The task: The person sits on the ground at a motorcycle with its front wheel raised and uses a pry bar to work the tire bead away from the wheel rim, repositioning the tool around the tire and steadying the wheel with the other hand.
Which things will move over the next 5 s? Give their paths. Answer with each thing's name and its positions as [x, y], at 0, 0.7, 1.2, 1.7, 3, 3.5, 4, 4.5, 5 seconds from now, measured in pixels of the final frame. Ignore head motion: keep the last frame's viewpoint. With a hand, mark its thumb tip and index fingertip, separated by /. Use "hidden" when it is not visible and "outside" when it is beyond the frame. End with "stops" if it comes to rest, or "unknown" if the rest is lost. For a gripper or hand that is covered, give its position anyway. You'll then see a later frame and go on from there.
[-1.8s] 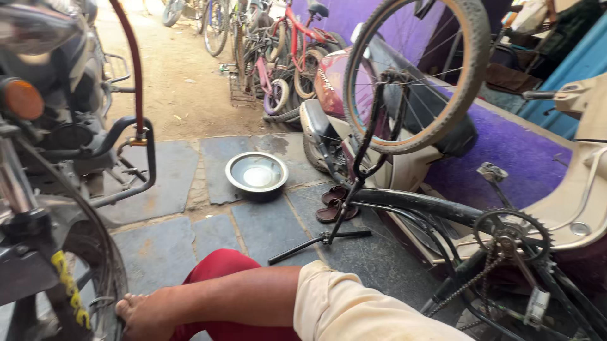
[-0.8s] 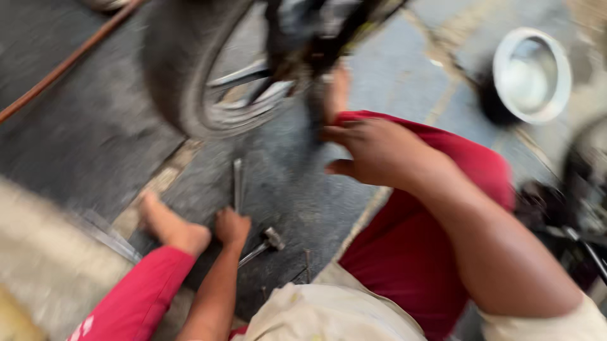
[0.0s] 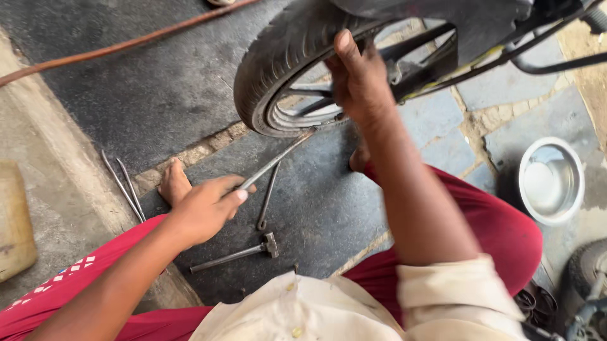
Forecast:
silver steel pry bar: [264, 170] [281, 106] [283, 89] [309, 116] outside [378, 12] [375, 31] [361, 32] [330, 55]
motorcycle front wheel with black tire: [356, 66] [356, 61] [354, 59] [348, 68] [339, 74] [337, 79] [343, 76] [341, 73] [356, 59]
left hand: [242, 194]/[248, 193] [245, 136]/[240, 155] [259, 116]/[253, 133] [299, 142]/[302, 156] [278, 134]/[282, 136] [268, 131]/[272, 135] [290, 118]/[296, 123] [336, 70]/[340, 79] [305, 73]/[310, 80]
right hand: [348, 39]/[344, 22] [348, 33]/[347, 7] [343, 26]/[342, 3] [324, 25]/[330, 20] [314, 134]/[317, 118] [382, 112]/[383, 108] [378, 102]/[376, 100] [369, 117]/[370, 117] [332, 131]/[341, 115]

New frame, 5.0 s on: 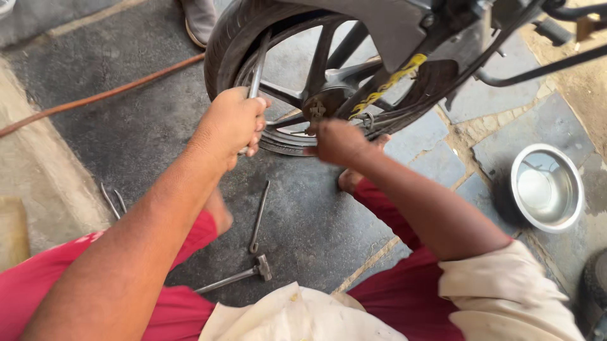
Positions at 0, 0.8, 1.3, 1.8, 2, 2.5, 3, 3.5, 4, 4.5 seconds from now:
silver steel pry bar: [255, 85] [244, 86] [244, 85] [238, 97] [222, 121] [224, 149] [230, 156] [246, 157] [255, 163] [226, 138]
left hand: [262, 101]/[269, 107] [248, 101]/[256, 106] [248, 101]/[256, 107] [239, 111]/[247, 117] [225, 137]/[229, 144] [226, 163]/[234, 175] [234, 172]/[242, 185] [255, 157]/[260, 175] [266, 167]/[265, 174] [236, 145]/[236, 145]
right hand: [307, 151]/[316, 136] [365, 59]/[366, 62] [360, 69]/[363, 69] [357, 77]/[361, 82] [357, 81]/[362, 85] [311, 81]/[346, 68] [323, 35]/[322, 23] [335, 31]/[324, 19] [334, 39]/[317, 25] [302, 25]/[301, 25]

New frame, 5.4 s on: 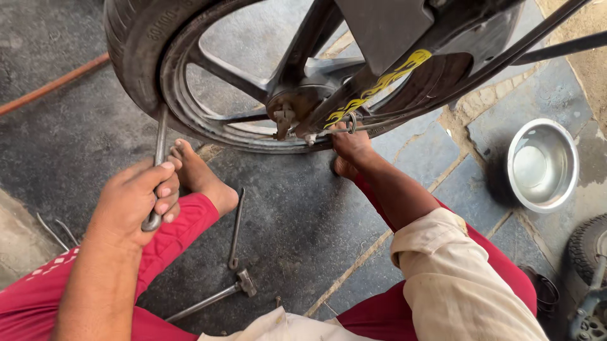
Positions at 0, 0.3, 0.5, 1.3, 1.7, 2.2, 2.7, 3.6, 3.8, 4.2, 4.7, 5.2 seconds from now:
silver steel pry bar: [159, 156] [154, 156] [153, 156] [151, 164] [170, 135] [186, 113] [180, 111] [189, 119] [175, 107] [150, 141] [153, 146] [156, 142]
left hand: [168, 167]/[178, 169] [166, 165]/[175, 167] [167, 162]/[170, 173] [169, 167]/[169, 181] [188, 156]/[197, 161] [200, 133]/[212, 141] [196, 128]/[202, 134] [201, 138]/[198, 135] [183, 133]/[188, 136] [160, 155]/[166, 151] [164, 162]/[172, 157] [166, 157]/[174, 158]
right hand: [334, 138]/[334, 133] [335, 142]/[334, 132] [307, 151]/[311, 135] [292, 140]/[303, 118] [248, 152]/[253, 125] [288, 142]/[287, 134] [303, 129]/[322, 113] [319, 86]/[312, 83] [315, 89]/[312, 80] [322, 91]/[322, 84] [333, 96]/[329, 94] [332, 99]/[327, 99]

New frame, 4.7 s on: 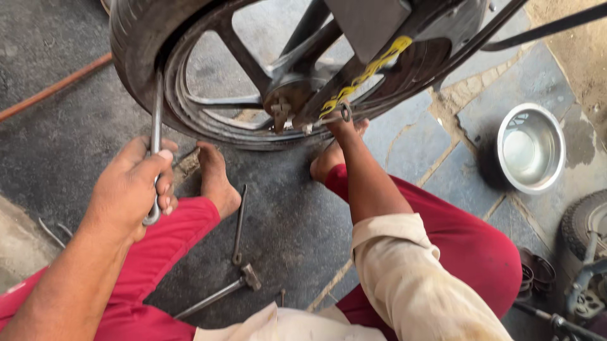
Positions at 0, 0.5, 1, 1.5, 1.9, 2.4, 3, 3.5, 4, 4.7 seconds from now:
silver steel pry bar: [156, 142] [158, 138] [164, 149] [168, 154] [169, 152] [184, 166] [183, 168] [181, 149] [190, 140] [156, 152]
motorcycle front wheel with black tire: [286, 76] [292, 79] [289, 72] [292, 79] [295, 77] [302, 75] [300, 73] [296, 68] [282, 68] [286, 67]
left hand: [167, 157]/[174, 152] [168, 151]/[176, 153] [172, 159]/[182, 157] [177, 161]/[186, 161] [176, 158]/[185, 159] [191, 170]/[200, 171] [194, 176]/[201, 175] [195, 153]/[202, 155] [209, 152]/[223, 158] [174, 167]/[180, 173]
right hand: [325, 90]/[322, 88] [324, 92]/[319, 93] [334, 83]/[332, 83] [331, 90]/[332, 87] [329, 80]/[330, 82] [345, 74]/[346, 75] [342, 56]/[344, 52] [300, 128]/[315, 109] [193, 41]/[216, 1] [188, 36]/outside

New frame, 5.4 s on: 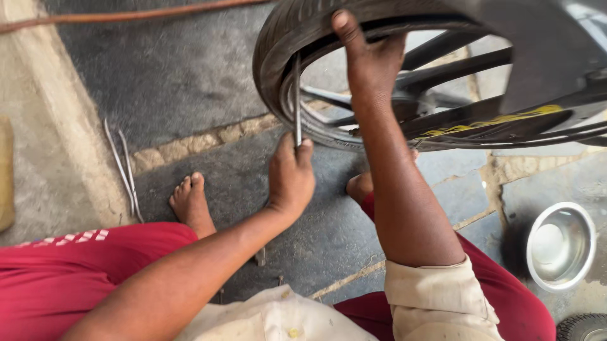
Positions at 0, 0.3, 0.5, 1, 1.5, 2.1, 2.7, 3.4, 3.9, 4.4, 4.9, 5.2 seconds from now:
silver steel pry bar: [298, 118] [303, 120] [307, 122] [320, 119] [311, 119] [311, 125] [313, 129] [314, 128] [318, 126] [318, 133] [322, 142] [319, 132]
dark steel tire lever with ring end: [261, 256] [261, 256] [261, 256] [261, 256] [261, 256] [261, 256] [261, 256] [292, 160] [271, 147] [112, 43] [217, 50] [277, 76]
motorcycle front wheel with black tire: [394, 81] [393, 81] [390, 82] [385, 78] [385, 80] [391, 81] [366, 84] stops
left hand: [307, 140]/[304, 146] [316, 140]/[315, 144] [319, 137]/[318, 142] [334, 111]/[339, 124] [324, 130]/[314, 123] [326, 141]/[328, 156] [331, 132]/[336, 148] [325, 141]/[319, 132] [333, 136]/[334, 160] [334, 148]/[335, 178] [338, 144]/[338, 156] [333, 126]/[329, 113]
right hand: [338, 27]/[382, 6] [337, 33]/[384, 10] [341, 37]/[387, 12] [344, 45]/[389, 19] [346, 31]/outside [338, 31]/[388, 4] [320, 186]/[327, 185] [299, 179]/[304, 179] [481, 133]/[498, 131] [391, 83]/[402, 80] [471, 65]/[493, 58] [439, 116]/[447, 113]

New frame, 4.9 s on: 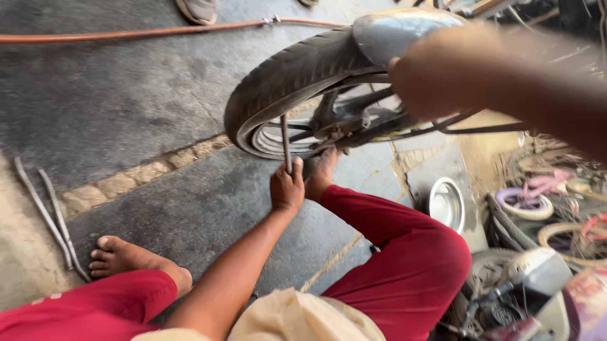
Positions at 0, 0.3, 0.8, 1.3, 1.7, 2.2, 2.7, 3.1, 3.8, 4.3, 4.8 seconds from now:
silver steel pry bar: [286, 153] [283, 145] [283, 143] [274, 122] [273, 130] [277, 132] [289, 115] [290, 120] [286, 116] [279, 131] [276, 183]
dark steel tire lever with ring end: [377, 79] [376, 105] [363, 131] [330, 112] [330, 118] [331, 121] [410, 90] [379, 170] [341, 159] [337, 163] [328, 173]
left hand: [302, 153]/[300, 164] [296, 139]/[288, 129] [293, 132]/[290, 127] [294, 115]/[271, 102] [301, 124]/[285, 102] [301, 137]/[292, 109] [294, 126]/[285, 108] [285, 129]/[289, 107] [289, 130]/[286, 103] [291, 134]/[292, 111] [281, 182]/[280, 150]
right hand: [410, 87]/[420, 83] [392, 120]/[395, 118] [372, 157]/[378, 136] [332, 132]/[336, 125] [334, 140]/[338, 131] [340, 147]/[343, 136] [427, 106]/[431, 95] [360, 165]/[355, 167] [330, 151]/[331, 142] [331, 148]/[334, 145] [322, 194]/[329, 190]

